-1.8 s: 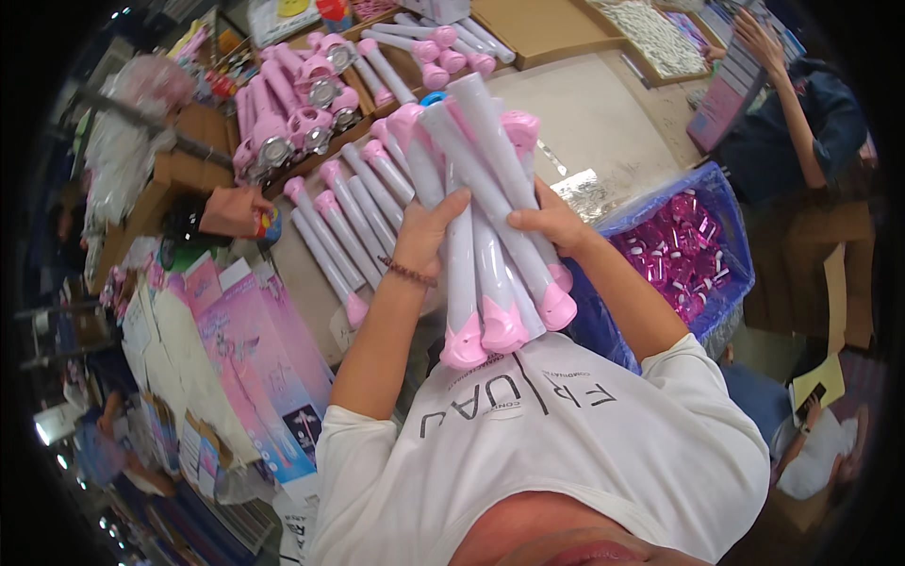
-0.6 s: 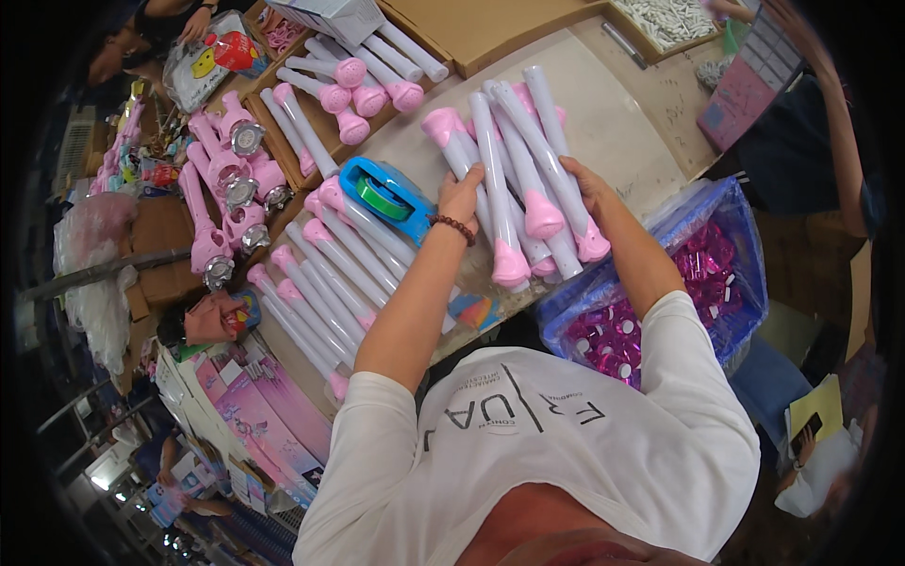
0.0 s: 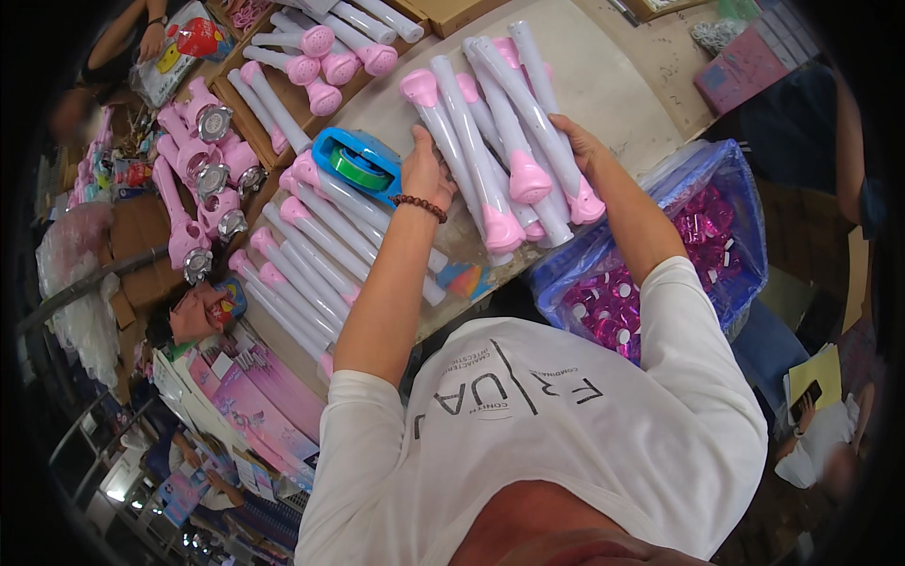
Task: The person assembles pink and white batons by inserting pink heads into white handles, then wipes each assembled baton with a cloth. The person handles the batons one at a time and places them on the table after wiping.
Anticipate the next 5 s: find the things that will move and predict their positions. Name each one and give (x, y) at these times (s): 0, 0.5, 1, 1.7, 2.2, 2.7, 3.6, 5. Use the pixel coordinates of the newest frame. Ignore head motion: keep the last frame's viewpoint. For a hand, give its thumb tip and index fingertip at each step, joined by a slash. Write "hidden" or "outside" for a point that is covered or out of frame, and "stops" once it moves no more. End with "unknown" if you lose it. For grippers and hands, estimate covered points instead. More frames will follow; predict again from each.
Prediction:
bunch of pink and white batons: (502, 143) (505, 143) (512, 134) (509, 132) (517, 137) (521, 136) (518, 135) (527, 128)
white baton with pink head: (450, 156) (446, 164) (462, 166) (254, 115) (279, 105) (269, 110) stops
left hand: (417, 125)/(445, 131) (472, 143)/(431, 128) (483, 158)/(450, 147) (254, 76)/(253, 83) (281, 63)/(267, 62) (514, 142)/(483, 130) (487, 175)/(472, 173) (487, 135)/(460, 115)

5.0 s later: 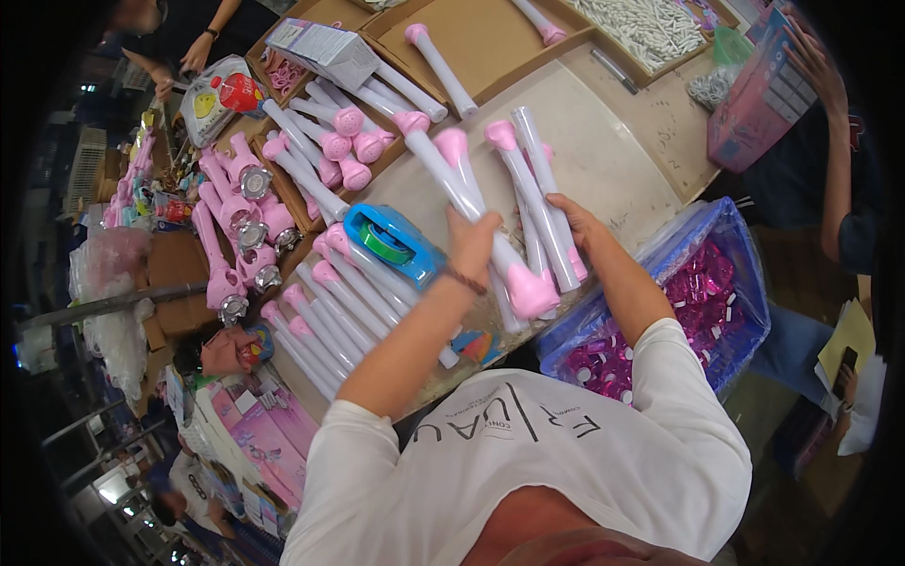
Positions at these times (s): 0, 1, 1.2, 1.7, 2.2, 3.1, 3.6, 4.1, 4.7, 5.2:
bunch of pink and white batons: (534, 205) (554, 204) (561, 196) (498, 63) (457, 42) (464, 37) (453, 47) (467, 39) stops
left hand: (496, 216)/(474, 196) (517, 216)/(490, 189) (479, 104)/(451, 91) (399, 269)/(391, 252) (333, 357)/(373, 326) (338, 389)/(370, 353) (304, 393)/(331, 345) (347, 408)/(359, 404) (352, 413)/(358, 410) (362, 424)/(367, 422)
right hand: (548, 196)/(521, 208) (555, 192)/(535, 188) (561, 182)/(542, 179) (480, 31)/(479, 52) (562, 58)/(533, 59) (466, 37)/(475, 12) (429, 93)/(423, 86) (434, 273)/(433, 263) (399, 75)/(398, 57) (366, 53)/(368, 48)

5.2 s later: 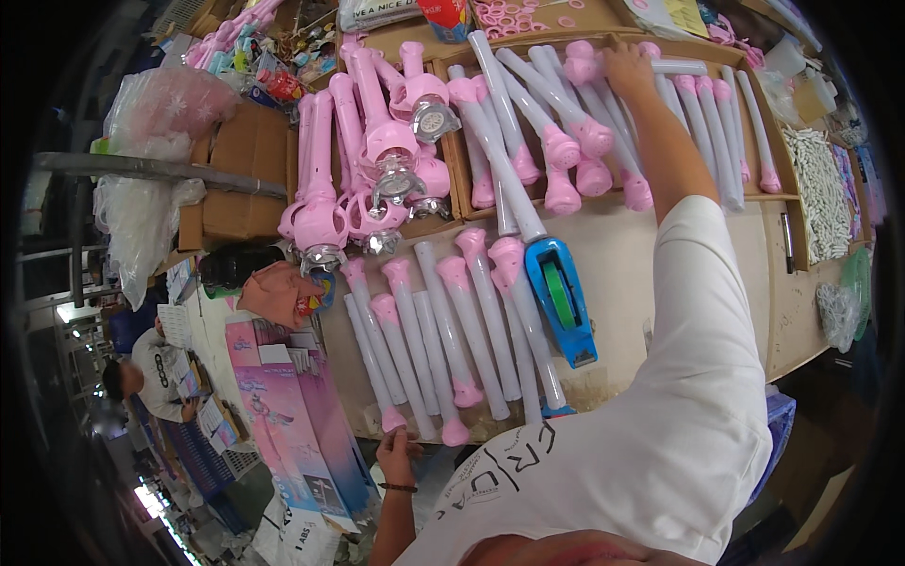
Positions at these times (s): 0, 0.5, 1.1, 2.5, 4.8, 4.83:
white baton with pink head: (639, 65) (555, 103) (398, 456) (410, 476) (640, 277) (649, 261)
left hand: (399, 430)/(402, 428) (395, 392)/(389, 378) (405, 452)/(384, 441) (422, 538)/(416, 498) (463, 451)/(455, 422) (461, 450)/(452, 423)
right hand: (609, 60)/(610, 55) (555, 197)/(585, 118) (383, 510)/(371, 480) (416, 489)/(378, 449) (629, 326)/(630, 316) (643, 305)/(644, 297)

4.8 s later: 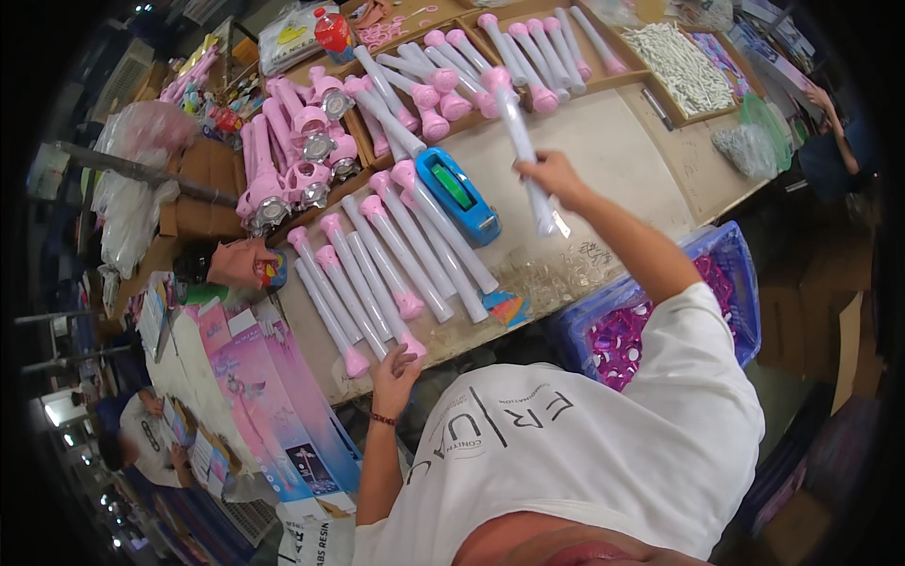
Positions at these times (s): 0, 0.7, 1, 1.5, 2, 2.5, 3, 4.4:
white baton with pink head: (519, 147) (520, 62) stops
salmon-colored cloth: (238, 263) (238, 263) (238, 263) (242, 260) (277, 314) (351, 329) (370, 317) (504, 317)
plastic bottle with red cap and label: (271, 270) (271, 270) (271, 270) (271, 270) (271, 270) (271, 270) (271, 270) (255, 259)
left hand: (419, 361)/(406, 343) (339, 387)/(331, 377) (292, 364)/(292, 348) (227, 417)/(232, 384) (248, 349)/(263, 328) (307, 333)/(285, 316) (337, 302)/(338, 300) (262, 249)/(227, 262)
right hand: (515, 165)/(521, 168) (541, 121)/(540, 120) (352, 227)/(338, 208) (239, 261)/(220, 259) (285, 270)/(266, 276) (359, 269)/(326, 308) (427, 268)/(380, 297) (536, 310)/(508, 289)

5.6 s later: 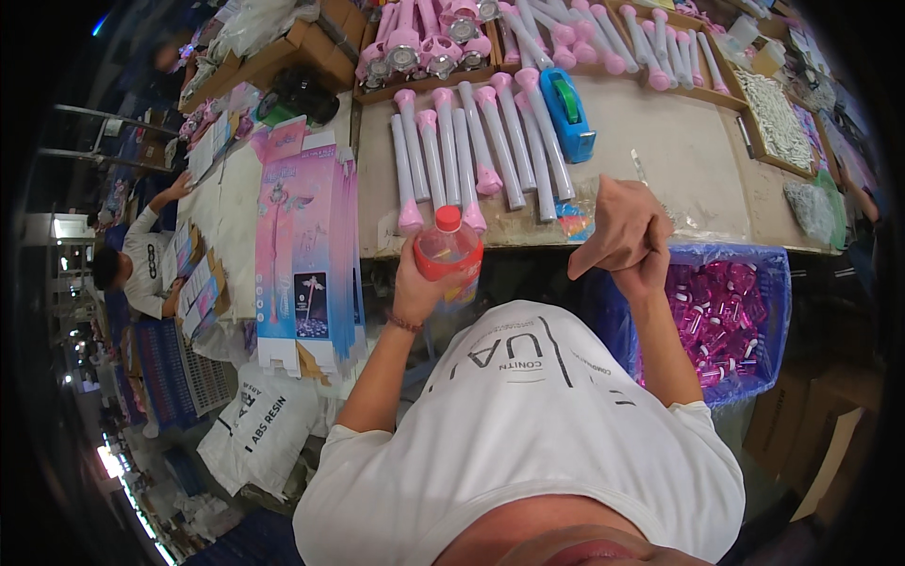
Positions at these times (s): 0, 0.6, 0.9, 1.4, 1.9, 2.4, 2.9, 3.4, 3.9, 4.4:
white baton with pink head: (403, 173) (403, 173) (403, 173) (403, 173) (403, 173) (403, 173) (392, 159) (366, 169) (488, 253) (484, 255)
salmon-colored cloth: (619, 226) (569, 204) (520, 210) (515, 215) (516, 219) (533, 212) (560, 218) (575, 217) (559, 179) (508, 208)
plastic bottle with red cap and label: (448, 262) (440, 250) (415, 232) (430, 224) (447, 229) (351, 104) (363, 104) stops
left hand: (464, 276)/(421, 229) (455, 272)/(420, 220) (441, 253)/(419, 199) (457, 241)/(451, 191) (471, 245)/(458, 193) (368, 106)/(331, 102) (409, 157)/(384, 154) (382, 193)/(397, 179) (492, 259)/(501, 227) (474, 272)/(479, 241)
right hand: (661, 218)/(627, 201) (599, 190)/(573, 183) (552, 184)/(519, 181) (542, 188)/(515, 186) (547, 189)/(518, 188) (578, 187)/(548, 181) (603, 198)/(575, 188) (618, 189)/(584, 182) (568, 187)/(552, 166) (529, 155)/(498, 177)

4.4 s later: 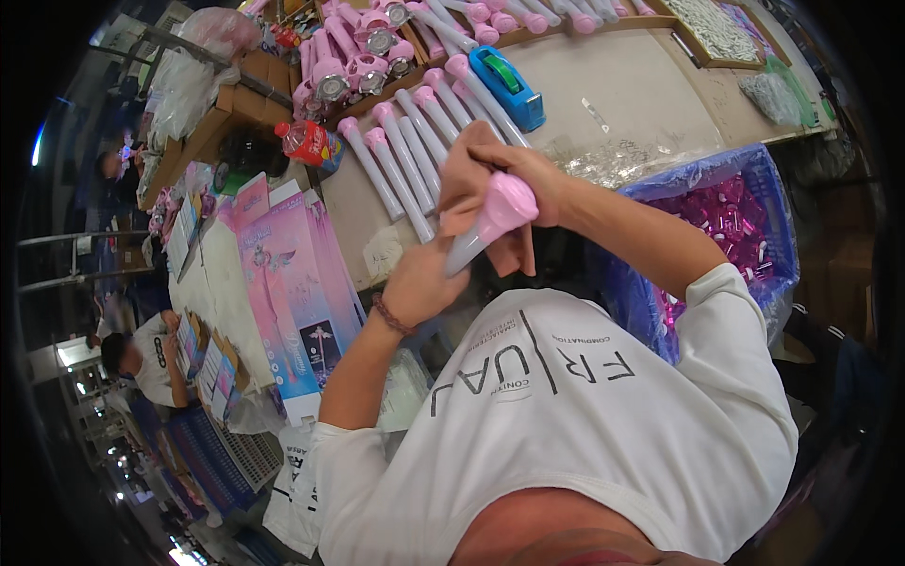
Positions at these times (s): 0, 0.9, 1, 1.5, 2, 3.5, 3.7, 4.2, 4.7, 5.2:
white baton with pink head: (467, 249) (445, 246) (437, 243) (445, 219) (447, 226) (437, 189) (430, 153) (418, 141) (361, 166) (492, 215)
salmon-colored cloth: (478, 195) (433, 197) (428, 187) (455, 157) (467, 156) (424, 205) (426, 166) (419, 224) (454, 223) hidden
left hand: (467, 269)/(461, 237) (465, 251)/(453, 236) (464, 256)/(458, 238) (461, 235)/(443, 221) (468, 262)/(443, 246) (453, 262)/(471, 253) (475, 264)/(473, 248) (461, 255)/(425, 234) (376, 159)/(410, 134) (484, 204)/(476, 175)
right hand: (480, 137)/(458, 168) (457, 124)/(423, 139) (463, 115)/(420, 132) (477, 110)/(442, 120) (483, 118)/(449, 125) (449, 174)/(434, 194) (429, 183)/(419, 198) (423, 207)/(430, 235) (452, 164)/(428, 175) (456, 208)/(450, 203)

